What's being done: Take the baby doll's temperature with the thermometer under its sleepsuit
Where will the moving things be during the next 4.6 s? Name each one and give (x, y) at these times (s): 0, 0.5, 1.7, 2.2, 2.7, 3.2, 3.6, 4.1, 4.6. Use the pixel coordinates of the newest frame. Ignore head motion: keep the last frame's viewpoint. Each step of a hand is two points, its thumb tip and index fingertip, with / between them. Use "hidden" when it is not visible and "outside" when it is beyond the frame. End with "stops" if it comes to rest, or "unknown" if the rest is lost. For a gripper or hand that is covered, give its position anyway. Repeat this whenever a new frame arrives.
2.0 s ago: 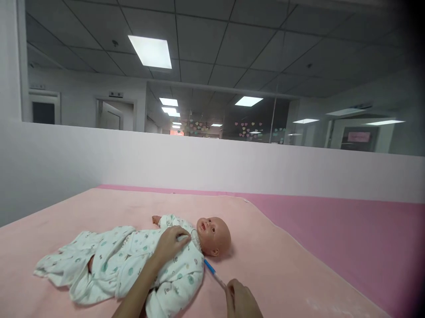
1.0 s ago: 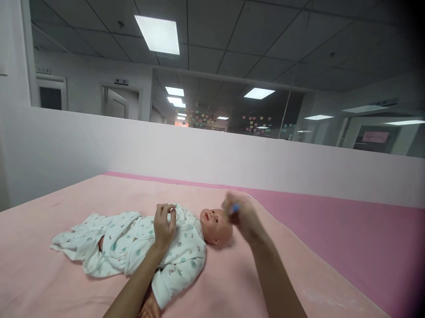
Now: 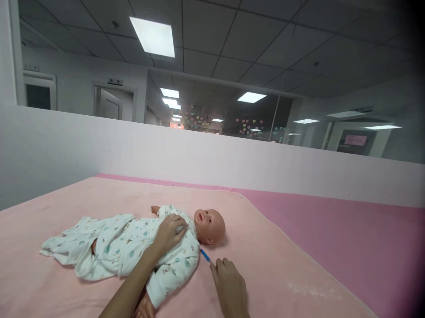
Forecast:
white patterned sleepsuit: (129, 246) (139, 238) (135, 245) (138, 246) (137, 245) (137, 245) (137, 246) (132, 243) (131, 245)
left hand: (185, 227)/(188, 228) (178, 225)/(180, 230) (181, 225)/(183, 226) (180, 225)/(184, 222) (182, 223)/(184, 224) (180, 223)/(187, 220) (171, 214)/(175, 214) (167, 229)/(171, 228) (166, 229)/(169, 229)
right hand: (214, 259)/(217, 270) (176, 218)/(172, 222) (186, 230)/(179, 221) (189, 226)/(183, 218) (187, 227)/(182, 220) (185, 225)/(183, 217) (187, 225)/(182, 218) (178, 228)/(173, 224) (179, 226)/(173, 226)

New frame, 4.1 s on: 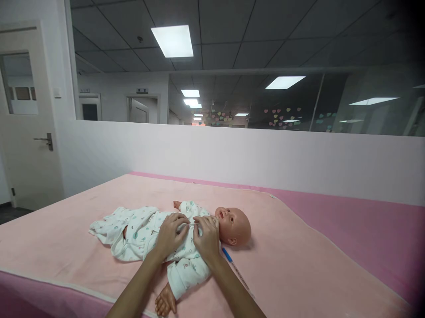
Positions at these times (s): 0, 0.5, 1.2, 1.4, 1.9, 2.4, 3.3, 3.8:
left hand: (187, 225)/(191, 225) (186, 225)/(190, 225) (187, 225)/(192, 226) (187, 225)/(190, 226) (188, 227)/(191, 224) (177, 229)/(179, 226) (170, 230)/(174, 231) (173, 228)/(177, 228)

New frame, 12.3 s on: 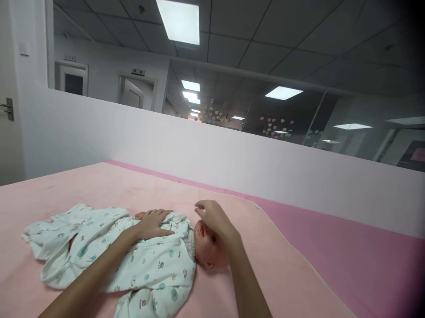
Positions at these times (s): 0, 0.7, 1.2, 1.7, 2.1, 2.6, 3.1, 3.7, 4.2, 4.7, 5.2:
right hand: (199, 210)/(195, 209) (214, 212)/(207, 216) (208, 217)/(203, 217) (207, 214)/(202, 217) (205, 218)/(202, 215) (207, 219)/(202, 211) (206, 220)/(202, 217) (206, 219)/(203, 222) stops

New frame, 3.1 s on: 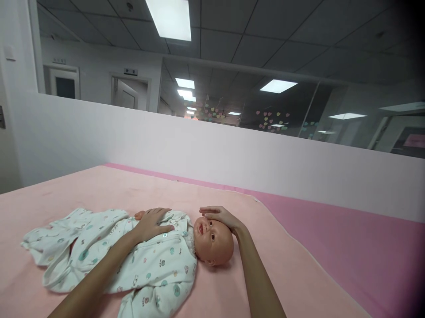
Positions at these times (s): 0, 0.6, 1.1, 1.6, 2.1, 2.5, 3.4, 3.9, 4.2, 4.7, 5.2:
thermometer with blue tip: hidden hidden hidden hidden hidden hidden hidden hidden hidden (189, 209) (173, 199)
right hand: (206, 216)/(201, 214) (205, 216)/(203, 219) (206, 215)/(204, 221) (205, 214)/(202, 217) (206, 213)/(203, 219) (206, 213)/(202, 219) (205, 213)/(201, 217) (188, 210)/(185, 212) (179, 224)/(179, 226) (204, 200)/(201, 208) (197, 194)/(192, 201)

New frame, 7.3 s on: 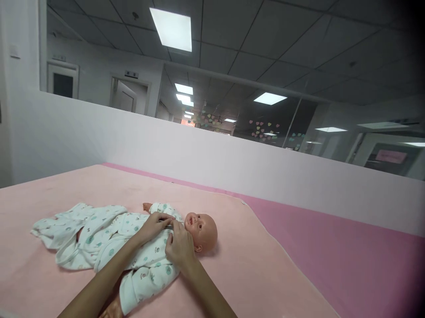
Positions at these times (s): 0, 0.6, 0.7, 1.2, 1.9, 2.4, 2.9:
left hand: (173, 219)/(177, 219) (173, 230)/(180, 224) (172, 229)/(179, 224) (172, 227)/(178, 225) (173, 228)/(176, 229) (173, 232)/(179, 222) (167, 224)/(173, 216)
right hand: (173, 235)/(169, 224) (177, 228)/(173, 227) stops

